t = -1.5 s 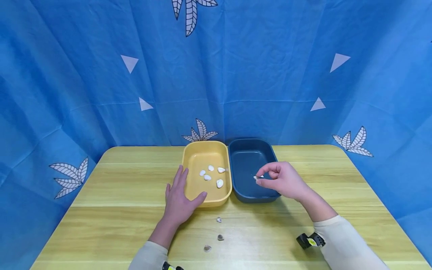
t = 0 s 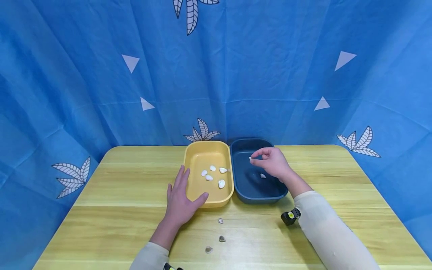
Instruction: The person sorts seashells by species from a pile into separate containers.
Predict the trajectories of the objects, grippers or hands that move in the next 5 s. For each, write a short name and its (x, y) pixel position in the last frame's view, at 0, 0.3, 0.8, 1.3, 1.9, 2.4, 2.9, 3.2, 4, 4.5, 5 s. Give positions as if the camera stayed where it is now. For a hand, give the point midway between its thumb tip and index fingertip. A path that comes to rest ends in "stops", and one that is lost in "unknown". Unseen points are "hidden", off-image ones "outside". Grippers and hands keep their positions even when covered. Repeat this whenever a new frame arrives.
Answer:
small white seashell: (250, 158) (253, 173) stops
right hand: (252, 159) (252, 159) (253, 164) (247, 182) (235, 220) (224, 235) (222, 237) (222, 237) (221, 239) (222, 240) (227, 237)

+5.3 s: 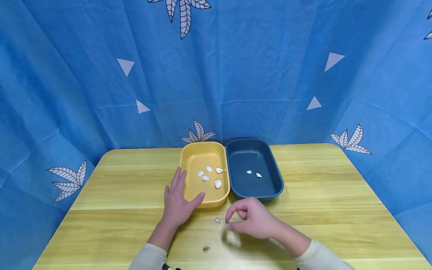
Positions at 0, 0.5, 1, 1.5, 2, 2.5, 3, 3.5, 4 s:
small gray-brown and white seashell: (227, 222) (238, 183) (241, 165) (241, 160) (242, 161) (243, 174) stops
right hand: (228, 223) (239, 184) (242, 165) (243, 161) (243, 162) (243, 162) (243, 163) (233, 187) (222, 209)

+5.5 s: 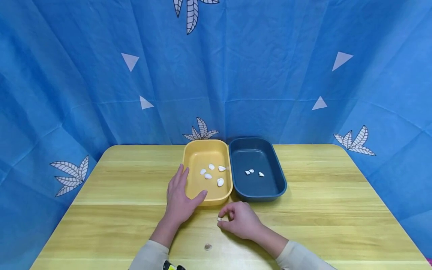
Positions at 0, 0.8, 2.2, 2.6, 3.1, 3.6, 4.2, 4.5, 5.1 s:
small pale seashell: (219, 219) (219, 221) (229, 212) (236, 195) (248, 167) (253, 159) (255, 163) (255, 164) (254, 178)
right hand: (220, 220) (220, 221) (230, 213) (237, 195) (249, 168) (254, 160) (256, 164) stops

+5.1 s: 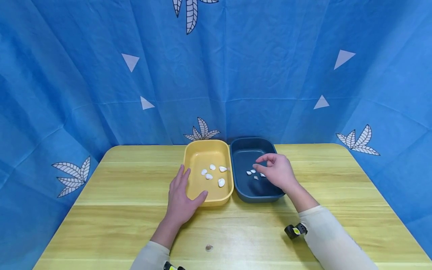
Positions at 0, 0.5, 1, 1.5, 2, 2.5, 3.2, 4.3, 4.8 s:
right hand: (255, 164) (238, 185) (218, 214) (211, 230) (209, 242) (208, 246) (210, 248) stops

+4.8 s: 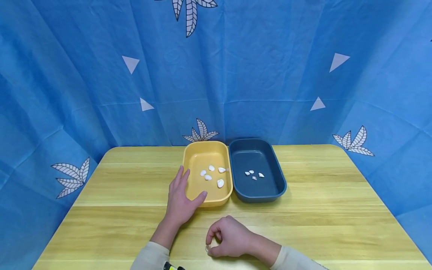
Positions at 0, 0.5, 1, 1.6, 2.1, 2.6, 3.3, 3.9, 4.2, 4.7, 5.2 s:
small brown seashell: (208, 248) (207, 248) (211, 243) (219, 221) (233, 193) (239, 172) (245, 161) (244, 165) (241, 176) stops
right hand: (210, 248) (210, 248) (212, 243) (222, 221) (234, 194) (241, 172) (246, 162) (246, 166) (245, 167) (246, 165) (253, 164)

